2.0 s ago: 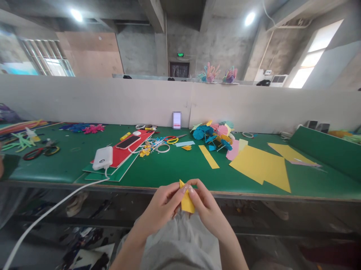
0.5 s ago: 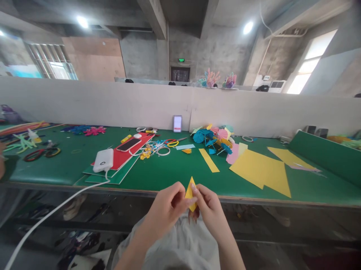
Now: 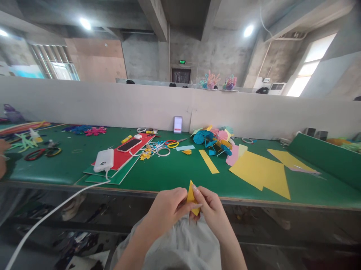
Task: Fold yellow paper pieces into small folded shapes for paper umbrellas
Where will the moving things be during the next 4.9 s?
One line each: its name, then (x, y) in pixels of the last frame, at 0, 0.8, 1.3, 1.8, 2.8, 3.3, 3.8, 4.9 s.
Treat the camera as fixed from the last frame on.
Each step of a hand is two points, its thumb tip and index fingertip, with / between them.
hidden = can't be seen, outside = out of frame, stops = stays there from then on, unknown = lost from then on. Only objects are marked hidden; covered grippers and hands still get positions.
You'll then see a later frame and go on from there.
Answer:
small folded yellow paper: (193, 198) (192, 197) (191, 198) (203, 203) (205, 206) stops
left hand: (192, 201)/(179, 210) (188, 196)/(181, 212) (186, 191)/(178, 208) (195, 205)/(197, 216) (194, 208)/(197, 216) (192, 207)/(193, 218) stops
right hand: (193, 187)/(193, 205) (193, 188)/(192, 205) (192, 189)/(187, 188) (200, 182)/(200, 195) (199, 184)/(194, 191) stops

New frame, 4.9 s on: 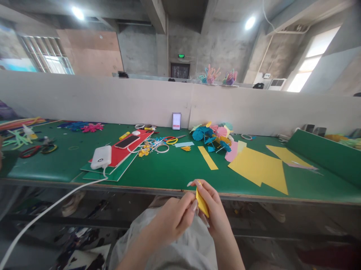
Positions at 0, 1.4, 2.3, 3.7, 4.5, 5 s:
small folded yellow paper: (202, 203) (202, 203) (199, 197) (187, 192) (183, 193) (186, 190)
left hand: (192, 204)/(191, 215) (193, 203)/(192, 214) (190, 194)/(190, 205) (171, 194)/(193, 175) (173, 190)/(192, 174) (178, 192)/(195, 174)
right hand: (196, 181)/(191, 188) (197, 181)/(191, 188) (199, 179)/(193, 184) (194, 188)/(188, 180) (186, 195)/(178, 187) (189, 194)/(182, 188)

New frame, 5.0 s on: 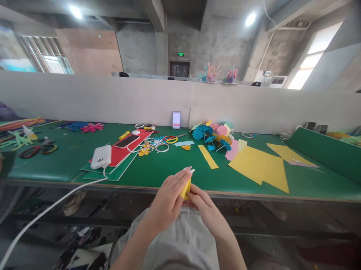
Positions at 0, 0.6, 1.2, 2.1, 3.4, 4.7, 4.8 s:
small folded yellow paper: (186, 190) (188, 192) (188, 199) (191, 194) (182, 194) (188, 194) (189, 195)
left hand: (178, 191)/(195, 173) (184, 198)/(196, 174) (183, 193)/(190, 178) (181, 197)/(190, 178) (180, 190)/(193, 177) (177, 194)/(194, 175) (179, 194)/(195, 175)
right hand: (189, 193)/(182, 187) (188, 189)/(180, 187) (188, 195)/(179, 199) (195, 183)/(183, 186) (185, 185)/(174, 192) (191, 190)/(182, 193) (191, 190)/(183, 193)

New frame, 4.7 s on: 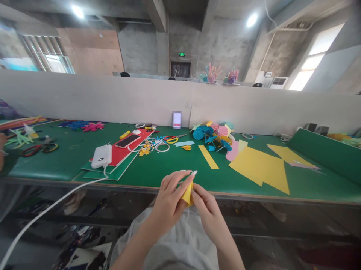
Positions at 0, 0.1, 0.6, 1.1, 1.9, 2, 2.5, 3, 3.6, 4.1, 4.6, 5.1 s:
small folded yellow paper: (188, 194) (190, 195) (190, 189) (187, 186) (187, 187) (187, 188) (190, 187) (190, 202) (190, 211) (191, 211) (191, 204) (191, 179)
left hand: (178, 194)/(195, 175) (179, 194)/(196, 176) (183, 187)/(197, 170) (184, 186)/(190, 169) (185, 186)/(192, 172) (184, 187)/(192, 171) (191, 193)/(196, 170) (182, 184)/(181, 187) (181, 194)/(170, 209) (176, 210)/(172, 219) (180, 201)/(177, 209) (186, 177)/(184, 185)
right hand: (191, 190)/(183, 193) (192, 191)/(184, 193) (195, 184)/(186, 179) (194, 184)/(185, 177) (192, 181)/(185, 181) (192, 180)/(185, 180) (189, 183)/(185, 175) (187, 196)/(186, 173) (180, 208)/(186, 218) (182, 217)/(182, 221) (186, 207)/(184, 213) (188, 181)/(189, 183)

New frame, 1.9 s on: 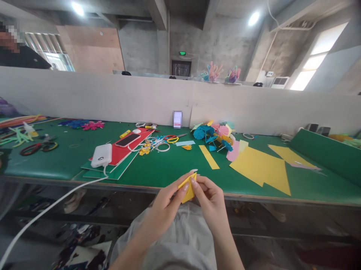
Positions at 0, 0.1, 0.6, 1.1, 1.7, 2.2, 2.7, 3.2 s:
small folded yellow paper: (188, 188) (189, 188) (191, 187) (191, 203) (191, 212) (191, 212) (192, 205) (191, 180)
left hand: (186, 186)/(193, 172) (185, 187)/(193, 172) (192, 194)/(197, 171) (183, 185)/(181, 188) (182, 195)/(170, 210) (177, 211)/(173, 220) (180, 202)/(178, 210) (187, 178)/(185, 185)
right hand: (193, 182)/(186, 181) (193, 181)/(186, 181) (190, 183)/(186, 175) (188, 197)/(187, 173) (181, 209)/(186, 219) (183, 218)/(182, 222) (186, 208)/(184, 213) (189, 181)/(190, 184)

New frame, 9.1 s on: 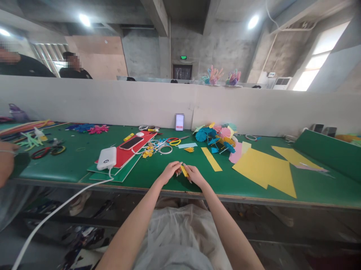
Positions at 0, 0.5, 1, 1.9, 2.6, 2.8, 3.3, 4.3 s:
right hand: (181, 169)/(180, 168) (181, 170)/(180, 169) (181, 170)/(179, 169) (186, 162)/(183, 161) (182, 165)/(180, 164) (182, 165)/(181, 163) (186, 163)/(184, 161) (188, 162)/(186, 162)

